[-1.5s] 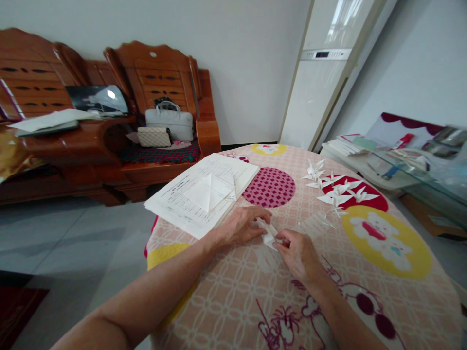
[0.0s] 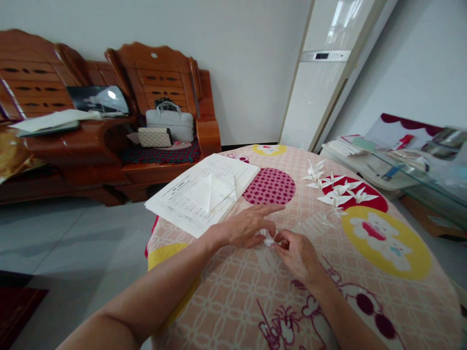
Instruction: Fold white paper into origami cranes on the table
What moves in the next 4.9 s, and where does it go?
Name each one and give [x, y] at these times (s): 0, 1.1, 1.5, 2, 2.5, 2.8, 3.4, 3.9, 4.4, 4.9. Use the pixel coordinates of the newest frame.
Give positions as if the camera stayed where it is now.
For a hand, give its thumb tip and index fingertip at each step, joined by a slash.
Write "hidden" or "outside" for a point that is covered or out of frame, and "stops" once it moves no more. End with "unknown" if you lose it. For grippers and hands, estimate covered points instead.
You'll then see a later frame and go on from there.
left hand: [263, 238]/[274, 239] [263, 234]/[265, 237] [259, 223]/[262, 227] [258, 222]/[258, 223] [255, 218]/[260, 218] [261, 232]/[266, 232] [268, 263]/[272, 234] [268, 262]/[272, 234] [269, 262]/[271, 232] [267, 262]/[271, 226]
right hand: [274, 245]/[274, 244] [274, 245]/[275, 246] [274, 243]/[275, 244] [272, 244]/[267, 228] [271, 243]/[268, 230] [270, 243]/[267, 228] [274, 246]/[272, 243] [273, 245]/[269, 234] stops

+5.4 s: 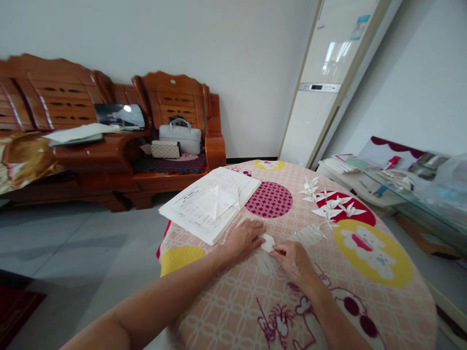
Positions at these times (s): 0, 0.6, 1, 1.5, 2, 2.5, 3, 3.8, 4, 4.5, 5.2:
white folded origami paper: [268, 243] [269, 243] [282, 239] [284, 246] [283, 247] [285, 238] [287, 237] [285, 242] [285, 243] [282, 244] [281, 237]
left hand: [263, 240]/[266, 230] [269, 235]/[260, 235] [280, 232]/[273, 234] [284, 238]/[281, 241] [271, 236]/[272, 240] [285, 243]/[282, 244] [286, 235]/[279, 243] [280, 230]/[273, 236] [277, 226]/[270, 233] [280, 229]/[273, 236] [274, 227]/[268, 233]
right hand: [272, 251]/[274, 259] [276, 250]/[277, 248] [283, 241]/[283, 249] [284, 242]/[283, 254] [283, 242]/[284, 256] [288, 236]/[286, 248] [285, 239]/[284, 247] [284, 244]/[284, 253] [284, 245]/[284, 255] [285, 239]/[282, 252] [294, 239]/[295, 247]

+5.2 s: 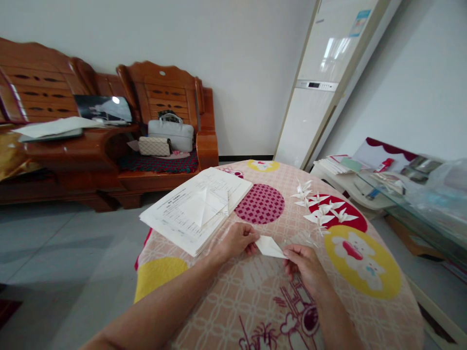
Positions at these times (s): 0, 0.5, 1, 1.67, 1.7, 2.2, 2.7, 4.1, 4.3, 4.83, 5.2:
left hand: [262, 236]/[256, 243] [263, 239]/[257, 247] [252, 242]/[254, 241] [265, 257]/[267, 257] [265, 257]/[267, 257] [266, 256]/[263, 259] [267, 258]/[263, 260] [264, 257]/[263, 257] [265, 259]/[264, 258] [265, 255]/[265, 258] [262, 253]/[263, 256]
right hand: [283, 250]/[284, 258] [281, 256]/[286, 264] [285, 254]/[286, 260] [273, 259]/[269, 261] [273, 259]/[269, 261] [273, 258]/[270, 264] [272, 258]/[271, 264] [274, 255]/[272, 262] stops

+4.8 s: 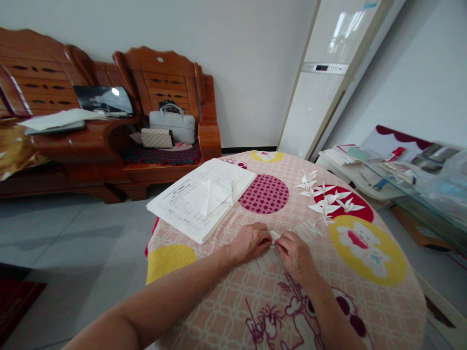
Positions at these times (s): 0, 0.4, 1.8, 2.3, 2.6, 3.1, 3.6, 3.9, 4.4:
left hand: [270, 243]/[269, 246] [266, 241]/[267, 244] [261, 239]/[264, 240] [257, 231]/[262, 231] [254, 223]/[260, 222] [261, 232]/[267, 230] [267, 244]/[269, 242] [270, 243]/[269, 244] [267, 240]/[266, 241]

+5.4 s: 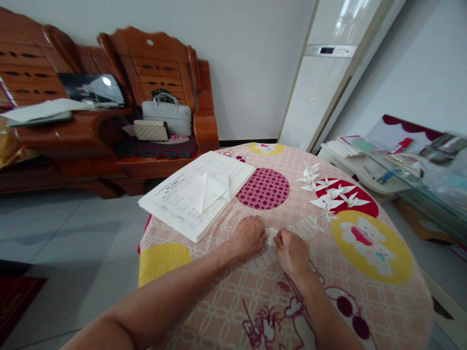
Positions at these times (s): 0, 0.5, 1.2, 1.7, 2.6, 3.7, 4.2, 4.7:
left hand: [263, 233]/[261, 236] [263, 233]/[261, 237] [273, 241]/[269, 240] [265, 236]/[262, 238] [265, 240]/[268, 247] [255, 232]/[261, 237] [272, 235]/[269, 234] [275, 226]/[268, 225]

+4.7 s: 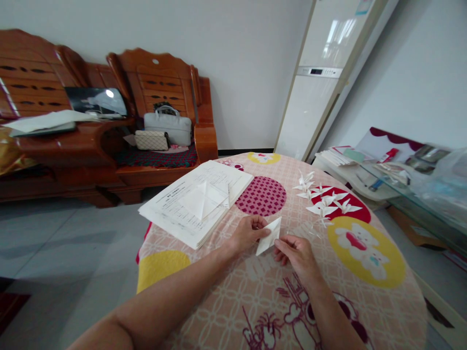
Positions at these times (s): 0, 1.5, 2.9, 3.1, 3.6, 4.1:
white folded origami paper: [269, 236] [269, 253] [267, 249] stops
left hand: [274, 232]/[267, 231] [269, 241]/[268, 235] [261, 255]/[267, 253] [262, 256]/[266, 255] [265, 255]/[266, 255] [266, 255]/[265, 258]
right hand: [275, 240]/[274, 248] [274, 250]/[275, 258] [273, 256]/[270, 262] [273, 256]/[270, 263] [273, 252]/[271, 261] [271, 254]/[267, 261]

